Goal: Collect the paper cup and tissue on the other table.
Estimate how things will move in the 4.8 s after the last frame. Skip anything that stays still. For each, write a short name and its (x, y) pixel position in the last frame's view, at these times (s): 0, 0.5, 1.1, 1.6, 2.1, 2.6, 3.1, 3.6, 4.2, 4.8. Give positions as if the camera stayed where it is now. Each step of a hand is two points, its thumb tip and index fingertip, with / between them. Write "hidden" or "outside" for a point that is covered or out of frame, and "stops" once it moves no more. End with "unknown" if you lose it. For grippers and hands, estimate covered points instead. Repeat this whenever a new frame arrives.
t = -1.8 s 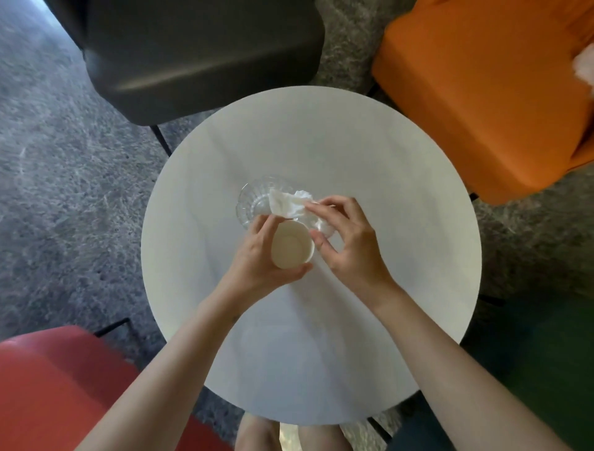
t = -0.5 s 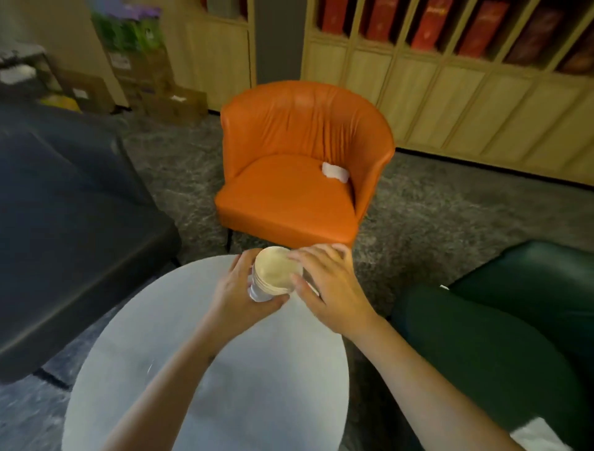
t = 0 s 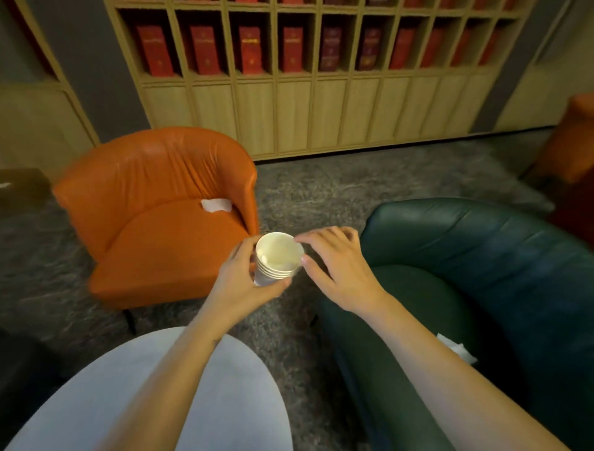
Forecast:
stack of white paper cups: (277, 259) (361, 196) (270, 145) (180, 122) (164, 149) (184, 202) (190, 218) (185, 204) stops
small crumpled white tissue: hidden hidden (272, 150) (181, 125) (167, 152) (186, 204) (191, 219) (187, 205) hidden hidden
pinkish white tissue: (216, 205) (216, 205) (216, 205) (216, 205) (216, 205) (216, 205) (216, 205) (219, 202) (187, 180) (189, 188)
left hand: (291, 279)/(271, 236) (368, 214)/(357, 182) (278, 159)/(265, 138) (190, 133)/(171, 119) (176, 156)/(154, 150) (194, 204)/(177, 205) (200, 216)/(179, 223) (197, 203)/(171, 205) (193, 180)/(176, 182) (176, 188)/(174, 186)
right hand: (301, 253)/(293, 242) (381, 193)/(370, 190) (290, 136)/(285, 138) (209, 116)/(205, 118) (179, 139)/(174, 143) (193, 195)/(187, 196) (214, 207)/(203, 209) (209, 201)/(208, 204) (187, 176)/(184, 175) (195, 197)/(182, 196)

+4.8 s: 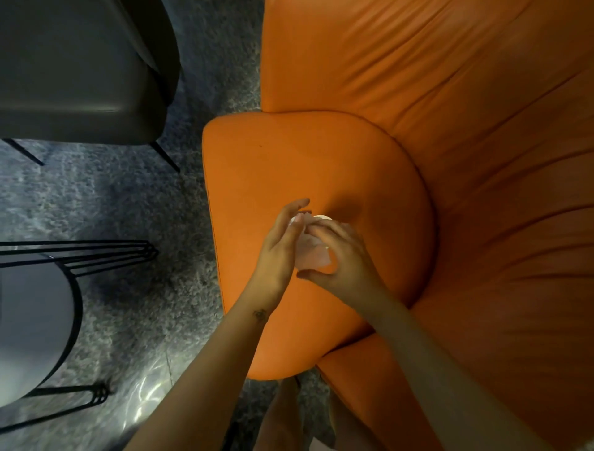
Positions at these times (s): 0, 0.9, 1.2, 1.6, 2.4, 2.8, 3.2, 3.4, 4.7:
stack of white paper cups: (320, 220) (320, 220) (320, 220) (320, 220) (317, 229) (259, 210) (26, 183) outside hidden
pinkish white tissue: (313, 249) (311, 245) (321, 248) (323, 218) (316, 228) (261, 214) (21, 189) outside hidden
left hand: (301, 216)/(315, 202) (306, 248)/(309, 243) (313, 250)/(313, 247) (324, 256)/(304, 213) (322, 249)/(309, 221) (282, 227)/(254, 203) (113, 205)/(34, 169) outside unknown
right hand: (298, 267)/(301, 230) (306, 252)/(306, 239) (322, 245)/(313, 238) (331, 231)/(327, 225) (318, 245)/(304, 236) (284, 217)/(268, 207) (168, 159)/(171, 153) outside/(24, 200) unknown

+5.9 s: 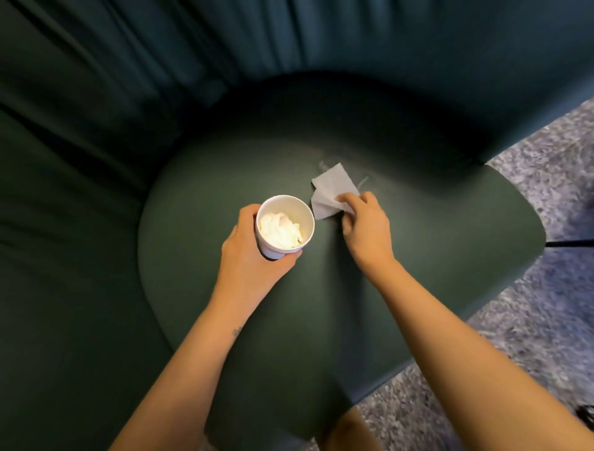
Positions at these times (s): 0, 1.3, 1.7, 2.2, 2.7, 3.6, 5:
stack of white paper cups: (284, 226) hidden hidden hidden hidden hidden outside
flat white tissue: (332, 191) hidden hidden hidden hidden hidden outside

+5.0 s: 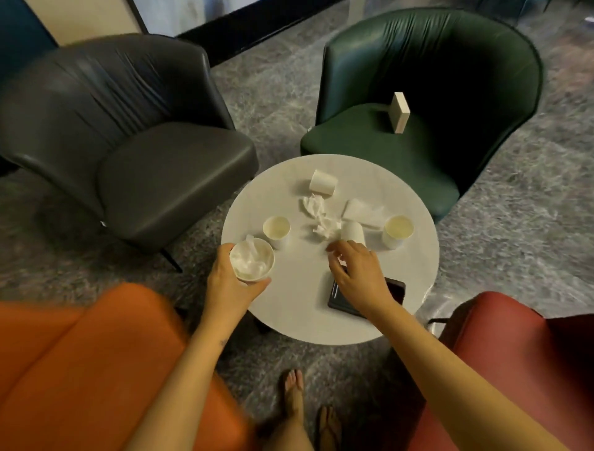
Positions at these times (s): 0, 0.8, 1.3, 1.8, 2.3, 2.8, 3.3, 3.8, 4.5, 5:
stack of white paper cups: (251, 260) (259, 200) stops
flat white tissue: (250, 259) (259, 200) (259, 194) stops
white paper cup with liquid: (277, 231) (277, 231) (277, 231) (277, 231) (282, 235) (307, 180) (326, 197) (304, 219) (282, 236) (282, 236)
empty white paper cup: (323, 183) (323, 183) (323, 183) (323, 183) (318, 183) (333, 197) (339, 209) hidden hidden hidden
left hand: (272, 279)/(241, 252) (270, 212)/(254, 193) (263, 196)/(245, 172) (292, 219)/(279, 193) (293, 237)/(280, 215) (320, 180)/(305, 157) (338, 197)/(329, 173) (313, 220)/(306, 194) (336, 239)/(330, 203) (358, 241)/(365, 229)
right hand: (332, 251)/(329, 248) (299, 205)/(298, 204) (307, 202)/(306, 199) (317, 184)/(325, 172) (314, 190)/(324, 171) (330, 211)/(339, 186) (323, 213)/(337, 189) (331, 225)/(346, 203) (349, 231)/(360, 208) (384, 240)/(401, 216)

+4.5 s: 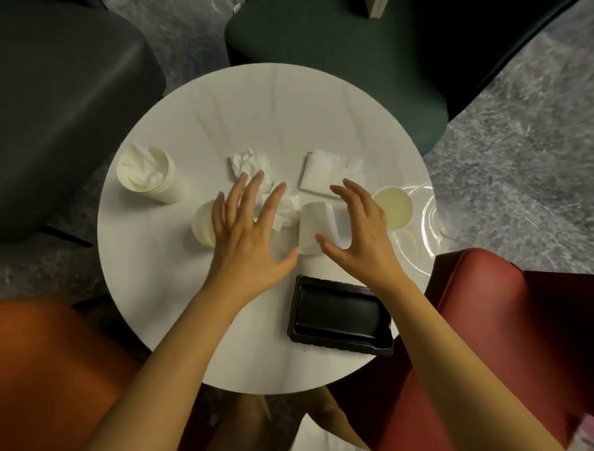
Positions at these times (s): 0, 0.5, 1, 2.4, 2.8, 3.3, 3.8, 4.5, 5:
stack of white paper cups: (150, 174) (150, 174) (150, 174) (150, 174) (150, 174) (150, 174) (150, 174) (136, 134) (150, 150)
flat white tissue: (140, 166) (140, 166) (140, 166) (140, 166) (140, 166) (140, 166) (140, 166) (127, 128) (146, 146)
white paper cup with liquid: (392, 207) (382, 209) (360, 205) (301, 180) (200, 200) (215, 217) (212, 199) (202, 183) (211, 184)
left hand: (295, 247)/(280, 183) (330, 236)/(339, 213) (319, 211)/(329, 196) (295, 198)/(269, 147) (185, 220)/(165, 180) (210, 234)/(192, 204) (181, 203)/(103, 174) (171, 152)/(112, 105) (186, 171)/(135, 116)
right hand: (315, 232)/(333, 186) (369, 228)/(395, 188) (339, 221)/(367, 187) (275, 204)/(311, 156) (182, 228)/(209, 166) (198, 242)/(221, 191) (196, 221)/(218, 179) (181, 200)/(203, 160) (181, 198)/(201, 159)

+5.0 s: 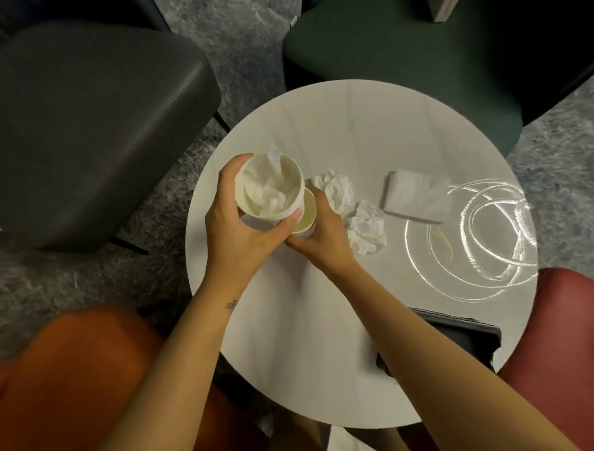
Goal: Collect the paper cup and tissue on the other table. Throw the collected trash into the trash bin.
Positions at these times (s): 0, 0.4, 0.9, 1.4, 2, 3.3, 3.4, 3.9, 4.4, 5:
stack of white paper cups: (269, 188) (283, 202) (282, 205) (265, 193) stops
flat white tissue: (266, 184) (282, 197) (281, 202) (273, 195) (263, 186) stops
crumpled white tissue: (335, 192) (335, 192) (335, 192) (318, 206) (359, 238) (406, 215) (409, 227) (454, 354) (453, 358) (468, 355)
crumpled white tissue: (367, 228) (367, 228) (367, 228) (367, 228) (370, 225) (405, 215) (408, 227) (451, 351) (450, 355) (464, 352)
folded white napkin: (417, 196) (417, 196) (417, 196) (417, 196) (417, 196) (396, 215) (398, 226) (439, 339) (438, 342) (449, 339)
left hand: (305, 209)/(255, 154) (310, 222)/(271, 173) (303, 227)/(264, 175) (315, 207)/(280, 164) (366, 248)/(370, 201) (413, 220)/(408, 204) (416, 230)/(412, 215) (436, 360)/(446, 338) (430, 364)/(438, 338) (444, 363)/(440, 351)
right hand: (275, 227)/(295, 187) (269, 225)/(285, 195) (270, 227)/(286, 190) (327, 219)/(324, 211) (363, 243)/(360, 230) (412, 236)/(420, 214) (420, 248)/(425, 225) (501, 361)/(506, 344) (446, 384)/(444, 358) (476, 384)/(457, 359)

